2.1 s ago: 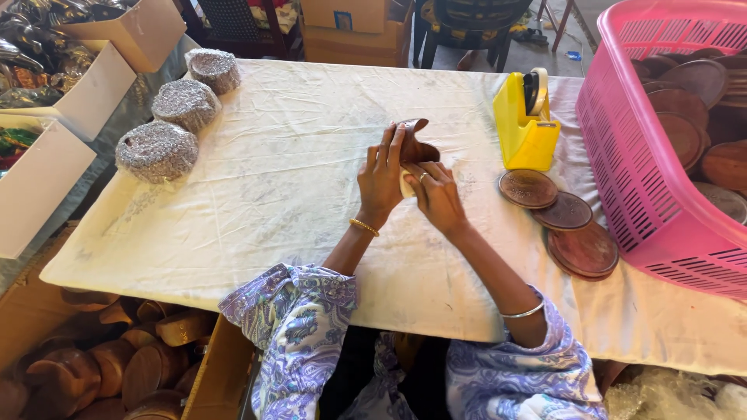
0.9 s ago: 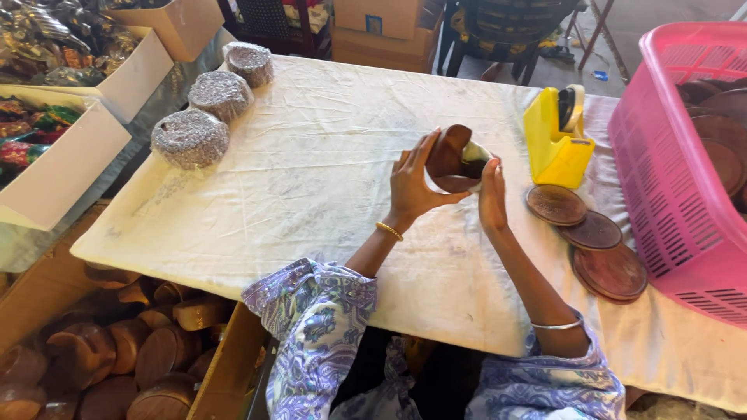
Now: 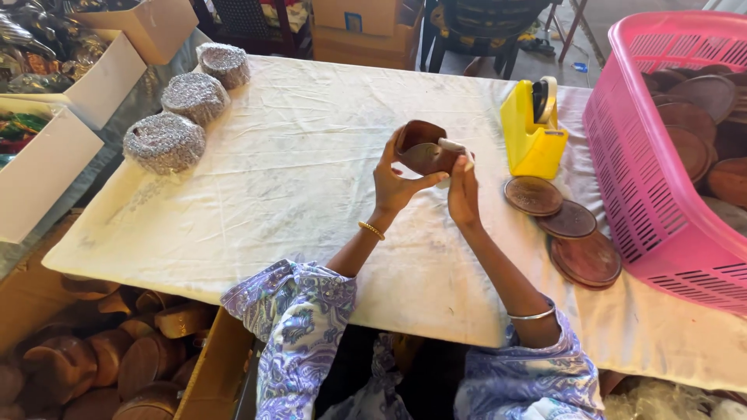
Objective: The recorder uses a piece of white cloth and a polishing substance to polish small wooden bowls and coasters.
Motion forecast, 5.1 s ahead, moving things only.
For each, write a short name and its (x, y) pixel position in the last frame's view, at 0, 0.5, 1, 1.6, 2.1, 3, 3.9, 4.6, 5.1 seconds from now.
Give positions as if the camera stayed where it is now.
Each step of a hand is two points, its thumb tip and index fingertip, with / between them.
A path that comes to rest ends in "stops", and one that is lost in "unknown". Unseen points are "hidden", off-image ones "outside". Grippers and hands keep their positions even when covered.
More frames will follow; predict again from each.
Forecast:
dark wooden coaster holder: (425, 148) (426, 160) (416, 178) (416, 181) (426, 188) (413, 177) (425, 184) (426, 186) (425, 178)
white polishing cloth: (456, 149) (453, 162) (440, 168) (434, 167) (440, 175) (425, 162) (432, 170) (431, 169) (417, 179)
left hand: (442, 177)/(403, 128) (438, 189)/(387, 125) (434, 193)/(409, 163) (429, 198)/(422, 152) (432, 195)/(422, 174) (417, 181)/(421, 165) (434, 202)/(420, 202) (434, 206)/(426, 202) (434, 198)/(432, 185)
right hand: (461, 157)/(447, 150) (415, 188)/(456, 143) (420, 187)/(435, 146) (434, 170)/(431, 169) (447, 163)/(444, 172) (419, 177)/(424, 145) (426, 168)/(421, 155) (434, 166)/(424, 156) (410, 181)/(403, 162)

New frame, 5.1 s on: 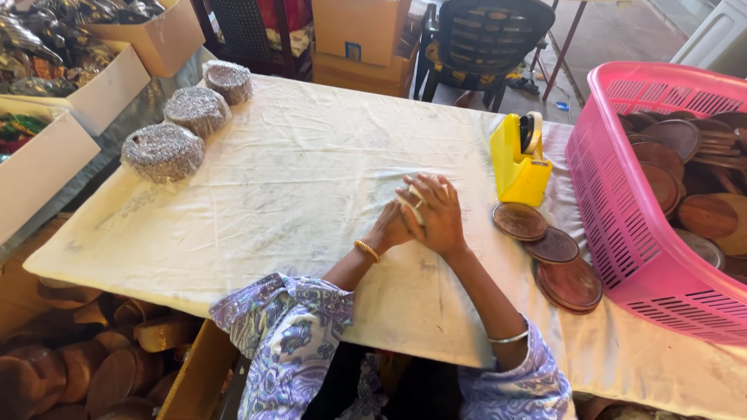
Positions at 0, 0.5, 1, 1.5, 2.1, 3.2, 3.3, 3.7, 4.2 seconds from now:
dark wooden coaster holder: (420, 202) (419, 195) (429, 183) (430, 183) (406, 185) (420, 185) (417, 190) (420, 192) (411, 189)
white polishing cloth: (413, 203) (437, 190) (406, 201) (407, 187) (416, 195) (412, 197) (418, 196) (444, 197) (424, 186)
left hand: (428, 222)/(426, 210) (419, 189)/(435, 199) (386, 177)/(423, 176) (399, 183)/(429, 177) (378, 179)/(413, 171) (403, 193)/(417, 185) (417, 207)/(434, 199) (405, 196)/(423, 201) (404, 194)/(428, 198)
right hand: (406, 205)/(400, 187) (432, 195)/(444, 171) (410, 200)/(410, 183) (408, 204)/(408, 187) (414, 207)/(428, 177) (414, 208)/(418, 177) (420, 205)/(424, 172) (448, 192)/(452, 179) (432, 198)/(431, 174)

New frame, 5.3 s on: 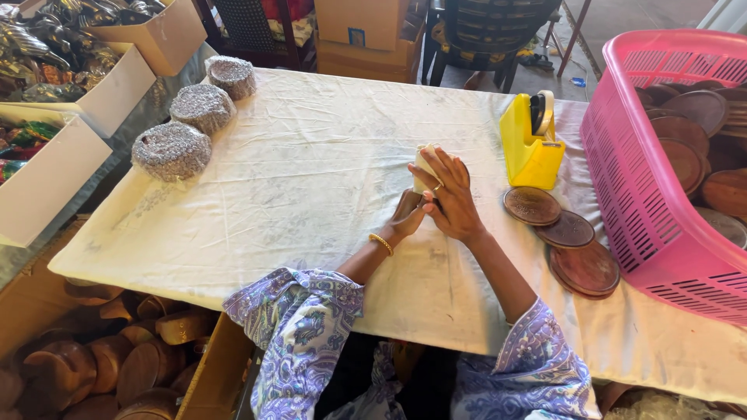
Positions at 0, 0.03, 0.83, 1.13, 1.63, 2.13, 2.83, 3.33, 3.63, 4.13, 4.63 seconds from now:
dark wooden coaster holder: (412, 201) (412, 201) (437, 192) (424, 202) (428, 199) (445, 192) (439, 191) (432, 190) (450, 186) (425, 206) (442, 176)
white polishing cloth: (425, 169) (425, 169) (442, 161) (427, 175) (437, 172) (464, 176) (455, 177) (447, 181) (471, 166) (434, 183) (472, 166)
left hand: (431, 193)/(438, 200) (432, 193)/(438, 200) (443, 212)/(437, 210) (435, 203)/(434, 196) (436, 205)/(434, 196) (445, 208)/(438, 187) (447, 211)/(415, 144) (443, 208)/(431, 152) (442, 206)/(440, 175) (435, 215)/(435, 210) (442, 197)/(433, 192)
right hand: (417, 205)/(411, 165) (420, 202)/(412, 165) (445, 179)/(433, 160) (424, 200)/(416, 173) (435, 189)/(428, 169) (473, 164)/(455, 168) (465, 169)/(457, 169) (445, 175)/(440, 171) (482, 163)/(459, 165) (426, 196)/(425, 178) (476, 171)/(464, 166)

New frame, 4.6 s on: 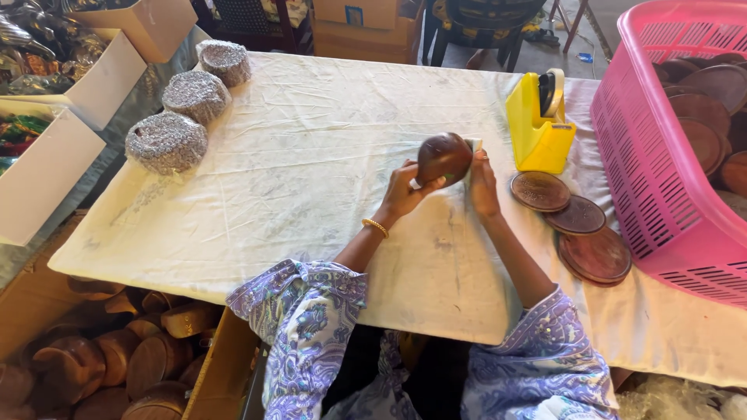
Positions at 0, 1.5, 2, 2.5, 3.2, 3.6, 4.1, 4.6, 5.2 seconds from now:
dark wooden coaster holder: (444, 160) (435, 163) (432, 184) (434, 185) (439, 185) (431, 183) (428, 171) (430, 168) (431, 184)
white polishing cloth: (474, 149) (472, 167) (457, 169) (448, 167) (458, 163) (446, 177) (460, 156) (462, 167) (455, 157)
left hand: (443, 182)/(434, 176) (424, 162)/(435, 159) (442, 206)/(435, 149) (444, 208)/(425, 162) (446, 207)/(427, 162) (445, 206)/(429, 161) (439, 183)/(413, 157) (437, 179)/(414, 157) (441, 199)/(419, 163)
right hand: (479, 154)/(466, 149) (463, 163)/(458, 158) (446, 169)/(454, 169) (457, 158)/(451, 165) (467, 160)/(454, 170) (448, 171)/(445, 175) (470, 160)/(449, 155) (476, 158)/(448, 153) (466, 156)/(447, 161)

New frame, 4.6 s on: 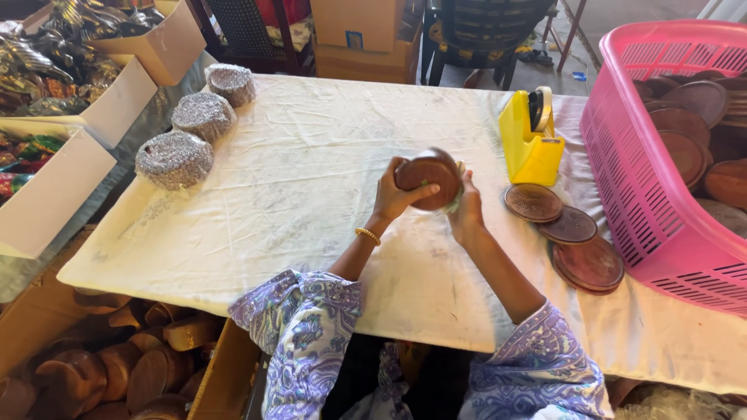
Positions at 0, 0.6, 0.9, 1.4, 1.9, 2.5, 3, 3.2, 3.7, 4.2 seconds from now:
dark wooden coaster holder: (428, 178) (430, 193) (420, 170) (428, 174) (434, 175) (428, 181) (428, 179) (429, 179) (429, 177) (421, 185)
white polishing cloth: (460, 177) (453, 167) (450, 186) (469, 173) (466, 160) (438, 169) (414, 176) (410, 175) (455, 163) (421, 157)
left hand: (435, 188)/(413, 168) (439, 207)/(418, 174) (430, 174)/(405, 164) (434, 182)/(415, 171) (442, 191)/(424, 191) (440, 200)/(417, 200) (423, 199)/(416, 193) (423, 201)/(414, 196) (434, 200)/(415, 200) (432, 201)/(419, 202)
right hand: (472, 169)/(446, 164) (463, 167)/(445, 171) (462, 172)/(444, 169) (465, 170)/(456, 168) (471, 165)/(475, 148) (443, 163)/(433, 151) (406, 199)/(411, 166) (411, 192)/(402, 172) (451, 165)/(447, 161) (424, 171)/(414, 154)

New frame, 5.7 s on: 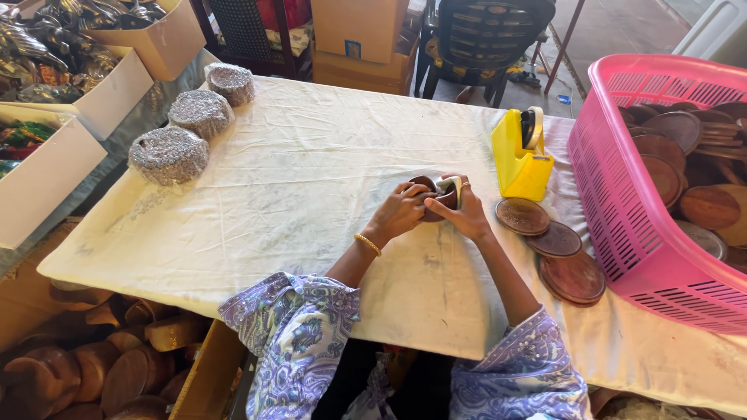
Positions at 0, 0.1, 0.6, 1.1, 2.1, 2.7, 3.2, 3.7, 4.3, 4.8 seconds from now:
dark wooden coaster holder: (430, 198) (434, 201) (412, 191) (406, 182) (407, 182) (415, 183) (409, 181) (408, 177) (411, 181) (421, 185)
white polishing cloth: (451, 190) (449, 190) (443, 194) (436, 198) (424, 189) (414, 209) (418, 193) (413, 202) (418, 191) (424, 200)
left hand: (423, 217)/(426, 206) (429, 232)/(436, 196) (419, 221)/(389, 151) (420, 212)/(400, 152) (394, 185)/(393, 153) (397, 191)/(407, 152) (394, 185)/(399, 150) (397, 186)/(391, 151) (398, 188)/(397, 149) (402, 195)/(416, 155)
right hand: (429, 201)/(446, 176) (428, 204)/(443, 176) (433, 197)/(436, 177) (429, 199)/(431, 188) (437, 200)/(420, 184) (424, 214)/(410, 200) (423, 211)/(418, 190) (411, 210)/(411, 192) (427, 208)/(424, 190) (435, 210)/(429, 205)

